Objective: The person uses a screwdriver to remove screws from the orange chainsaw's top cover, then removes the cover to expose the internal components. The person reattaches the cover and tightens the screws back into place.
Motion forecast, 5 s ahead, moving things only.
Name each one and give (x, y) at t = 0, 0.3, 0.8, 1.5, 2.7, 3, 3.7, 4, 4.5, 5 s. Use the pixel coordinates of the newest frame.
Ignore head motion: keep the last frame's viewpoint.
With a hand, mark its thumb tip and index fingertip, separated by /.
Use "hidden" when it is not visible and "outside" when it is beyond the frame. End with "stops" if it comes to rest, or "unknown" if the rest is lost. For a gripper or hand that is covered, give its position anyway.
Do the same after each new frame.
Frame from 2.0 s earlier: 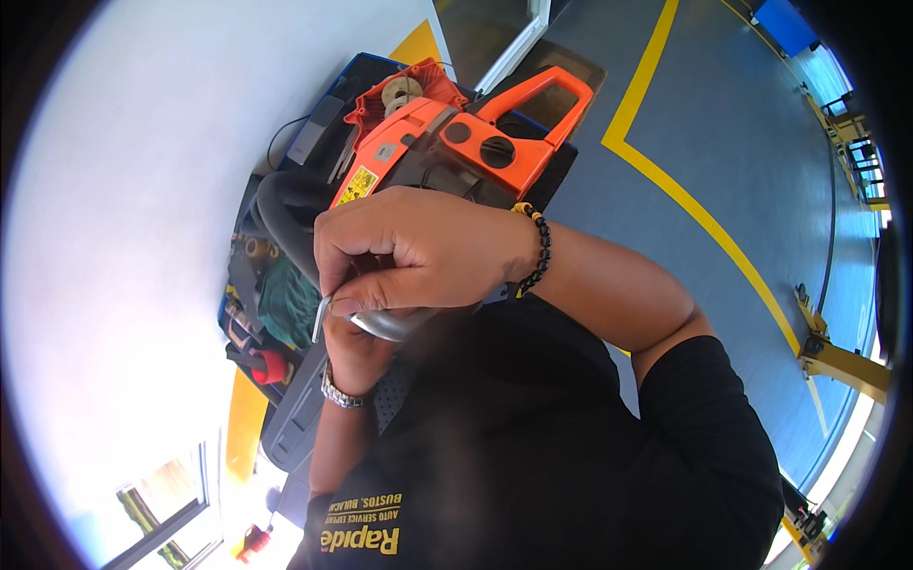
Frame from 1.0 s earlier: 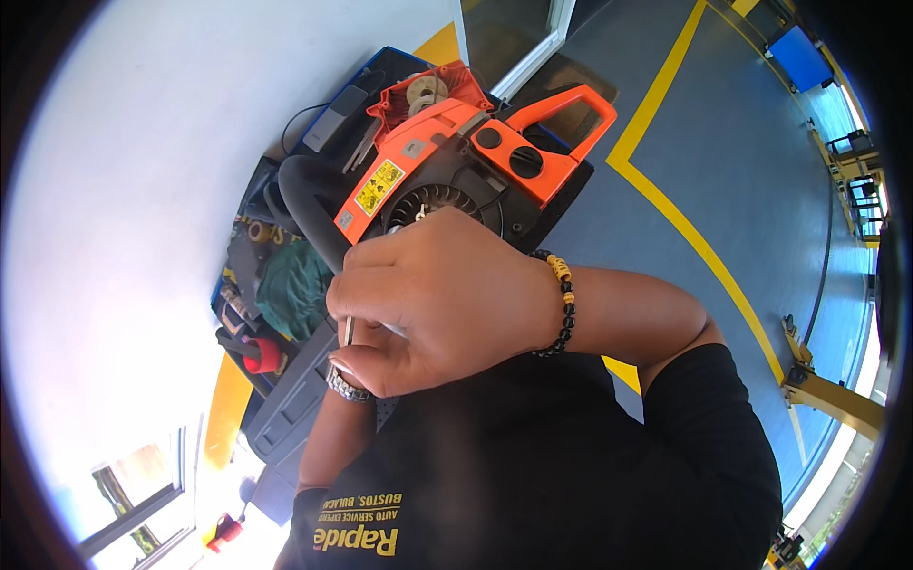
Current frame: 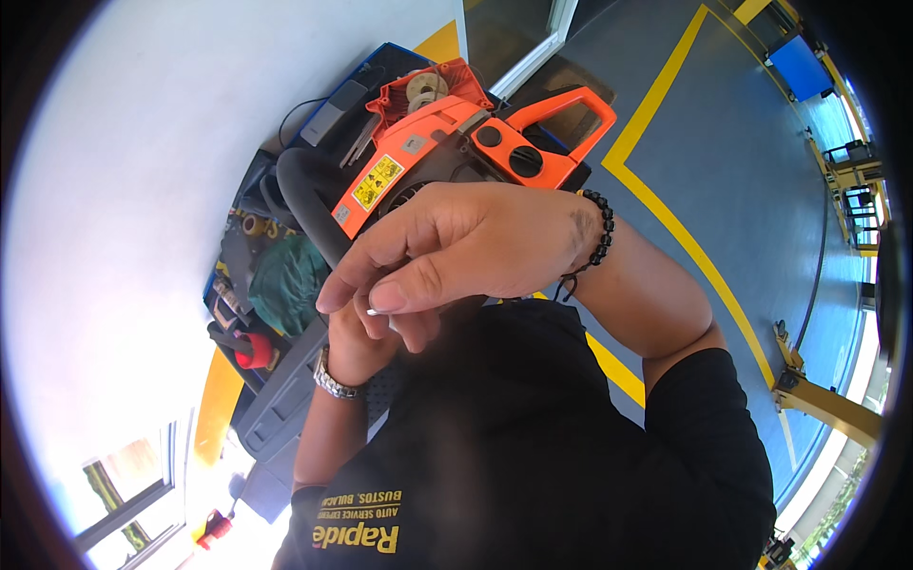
silver hex key: (374, 311) hidden hidden hidden (424, 307) (411, 281) hidden hidden hidden hidden
left hand: (406, 305)/(400, 291) (410, 305)/(400, 269) (409, 300)/(392, 260) (401, 312)/(399, 281) (353, 435)/(340, 426) (349, 432)/(344, 429) (342, 428)/(338, 428) (266, 435)/(259, 430) (278, 440)/(274, 433) (292, 419)/(287, 410)
right hand: (376, 306)/(342, 305) (322, 329)/(309, 274) (320, 266)/(294, 243) (343, 270)/(306, 229) (434, 242)/(386, 214) (444, 233)/(380, 194) (439, 205)/(407, 204) (481, 201)/(413, 184) (480, 173)/(433, 168) (460, 204)/(411, 201)

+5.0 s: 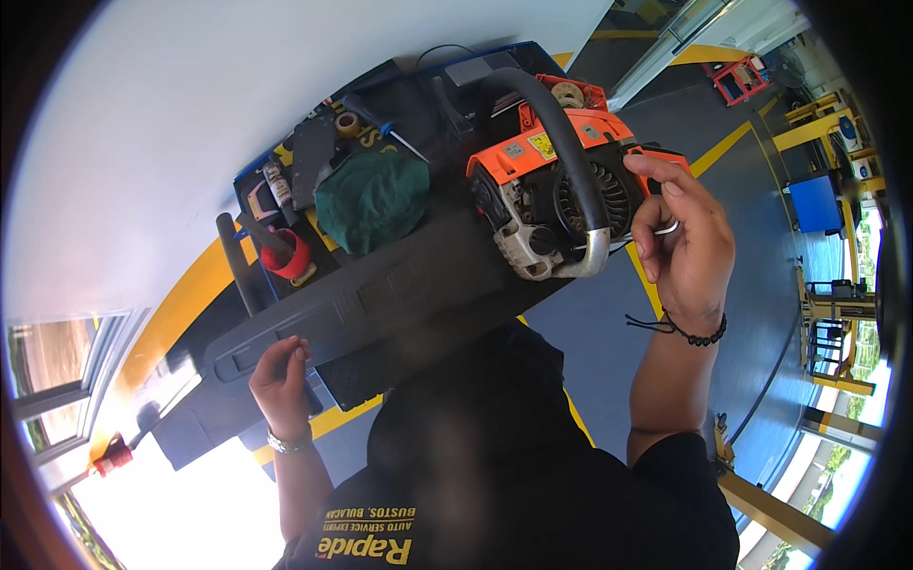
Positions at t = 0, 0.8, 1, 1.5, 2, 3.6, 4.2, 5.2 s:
silver hex key: hidden (659, 244) (640, 260) (636, 245) (561, 380) (463, 342) hidden hidden
black and blue screwdriver: (384, 128) (384, 128) (374, 123) (342, 107) (298, 356) (606, 364) (679, 94) (658, 116)
orange starter cover: (568, 98) (568, 98) (568, 98) (568, 98) (568, 98) (568, 98) (568, 98) (576, 122)
round grey starter spring case: hidden (573, 109) (573, 109) (573, 109) (573, 109) (573, 109) (573, 109) (556, 96)
left hand: (298, 351)/(296, 340) (372, 178)/(356, 177) (368, 160)/(350, 168) (340, 133)/(349, 138) (322, 371)/(330, 367) (536, 398)/(548, 374) (556, 94)/(547, 87) (554, 117)/(519, 96)
right hand: (676, 188)/(629, 169) (671, 298)/(661, 279) (652, 300)/(638, 287) (635, 274)/(628, 265) (570, 447)/(560, 464) (654, 375)/(664, 301) (715, 99)/(712, 78) (688, 113)/(682, 93)

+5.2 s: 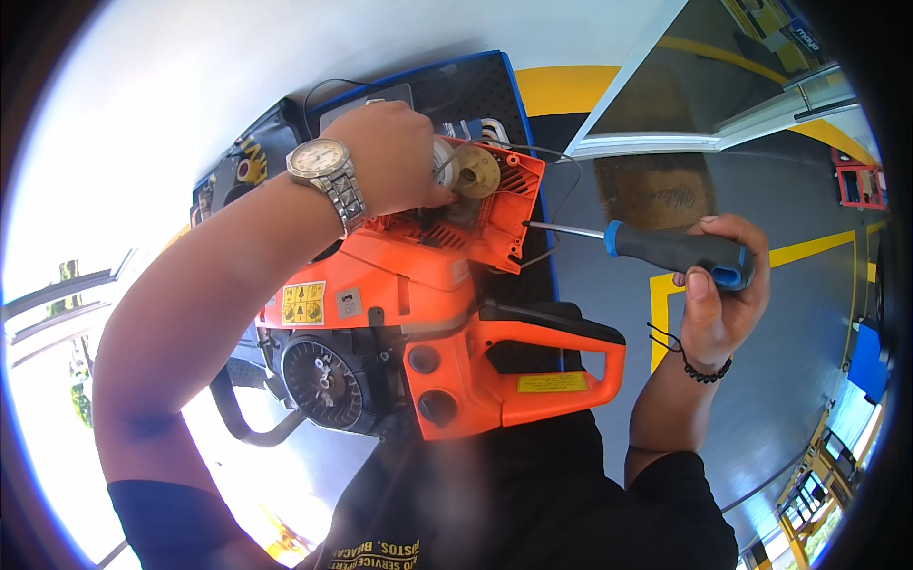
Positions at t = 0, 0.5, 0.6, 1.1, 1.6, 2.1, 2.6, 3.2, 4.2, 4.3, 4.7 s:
black and blue screwdriver: (635, 242) (656, 245) (654, 244) (617, 231) (523, 212) (510, 217) (491, 221) (486, 214) (473, 183) (474, 170) (469, 143)
orange starter cover: (478, 207) (479, 212) (481, 211) (462, 188) (459, 191) (458, 193) (453, 190) (478, 179) (467, 204) stops
round grey starter spring case: (439, 165) (422, 183) (419, 186) (403, 204) (400, 197) (397, 193) (395, 193) (396, 187) hidden hidden hidden
left hand: (440, 194)/(401, 153) (466, 195)/(479, 186) (467, 197)/(479, 192) (424, 187)/(434, 188) (432, 183)/(449, 179) (432, 184)/(453, 179) (426, 191)/(446, 181) (437, 191)/(449, 188) (426, 187)/(434, 181) (426, 183)/(434, 178) (433, 183)/(435, 176)
right hand: (686, 272)/(711, 219) (714, 283)/(740, 227) (711, 279)/(736, 224) (662, 263)/(693, 206) (558, 258)/(581, 192) (548, 253)/(557, 185) (521, 255)/(526, 187) (540, 236)/(541, 170) (481, 212)/(488, 122) (478, 203)/(491, 120) (479, 163)/(488, 98)

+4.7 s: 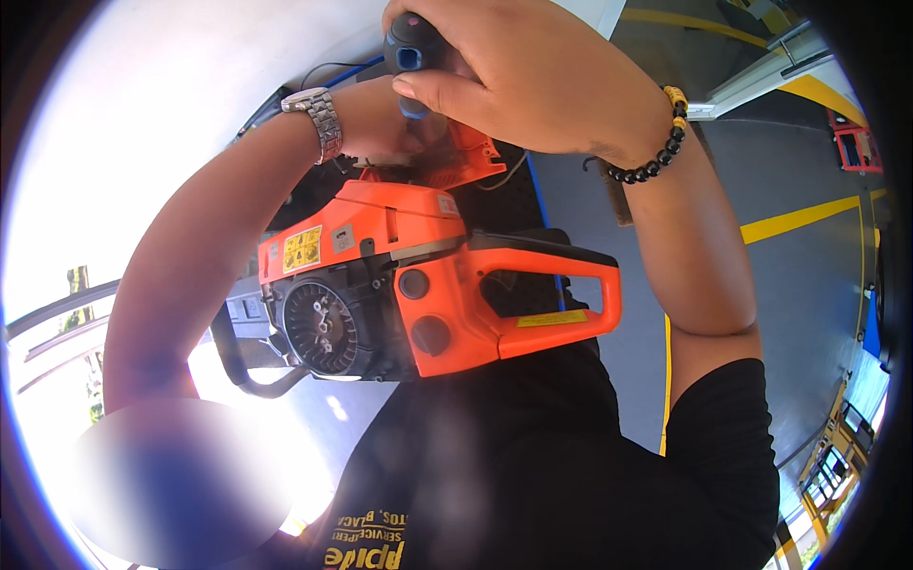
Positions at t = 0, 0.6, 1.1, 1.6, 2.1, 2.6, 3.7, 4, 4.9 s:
black and blue screwdriver: (412, 71) (351, 83) (322, 104) hidden hidden hidden hidden hidden (602, 23)
orange starter cover: (449, 157) (450, 167) (453, 175) (433, 181) hidden hidden hidden hidden (437, 145)
left hand: (416, 144)/(418, 138) (407, 151)/(415, 145) (401, 146)/(414, 132) (362, 134)/(374, 111) (384, 123)/(394, 92) (396, 127)/(398, 101) (400, 84)/(365, 102) (423, 78)/(385, 90) (367, 156)/(384, 141)
right hand: (417, 80)/(426, 40) (372, 108)/(372, 69) (352, 136)/(334, 86) (377, 178)/(336, 127) (395, 188)/(344, 144) (381, 191)/(322, 158) (326, 168)/(268, 154) (328, 155)/(272, 141) (674, 74)/outside

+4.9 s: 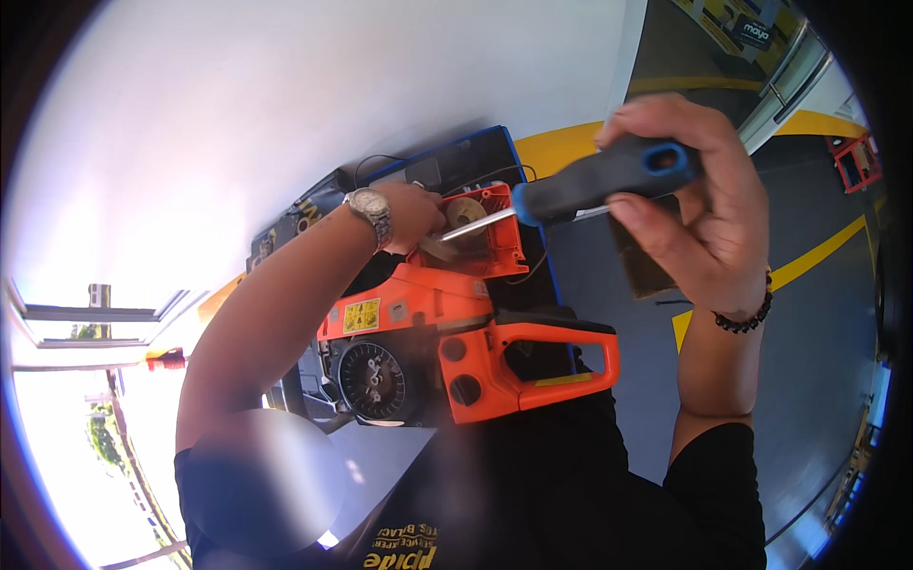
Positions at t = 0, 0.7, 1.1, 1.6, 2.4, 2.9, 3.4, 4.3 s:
silver hex key: hidden (315, 399) (315, 399) (334, 401) (414, 500) (685, 404) hidden hidden
black and blue screwdriver: (559, 195) (591, 327) (253, 476) (329, 418) (293, 279) (283, 294) (268, 317) (268, 317)
round grey starter spring case: (439, 245) (449, 226) stops
left hand: (415, 241)/(428, 228) (441, 489)/(441, 396) (276, 496)/(276, 472) (334, 422)/(324, 404) (299, 304)/(288, 284) (261, 350)/(274, 331) (331, 402)/(327, 377) (366, 423)/(357, 427)
right hand: (623, 191)/(626, 110) (599, 428)/(615, 356) (371, 526)/(330, 501) (365, 401)/(365, 391) (465, 482)/(461, 475) (670, 362)/(681, 353) (608, 268)/(601, 295) (608, 261)/(598, 274)

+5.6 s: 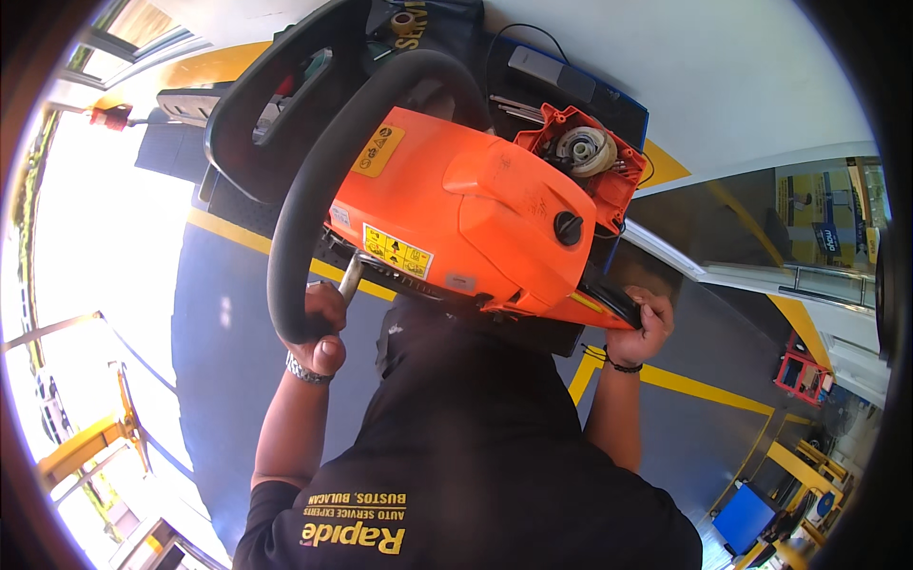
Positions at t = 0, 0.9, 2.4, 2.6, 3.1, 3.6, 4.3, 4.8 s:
orange chainsaw: (435, 214) (407, 230) (415, 243) (412, 241) (418, 241) stops
silver hex key: hidden (686, 345) (659, 199) (620, 292) (595, 272) (596, 316) (663, 190) (674, 176)
left hand: (328, 346)/(334, 316) (326, 357)/(332, 310) (340, 336)/(345, 314) (343, 335)/(346, 316) (342, 336)/(344, 317) (348, 338)/(344, 313) stops
right hand: (646, 309)/(638, 306) (657, 305)/(665, 311) (565, 291)/(557, 290) (556, 292)/(575, 273) (547, 284)/(568, 275) (571, 293)/(562, 281) (573, 291)/(554, 287) (593, 285)/(568, 286)

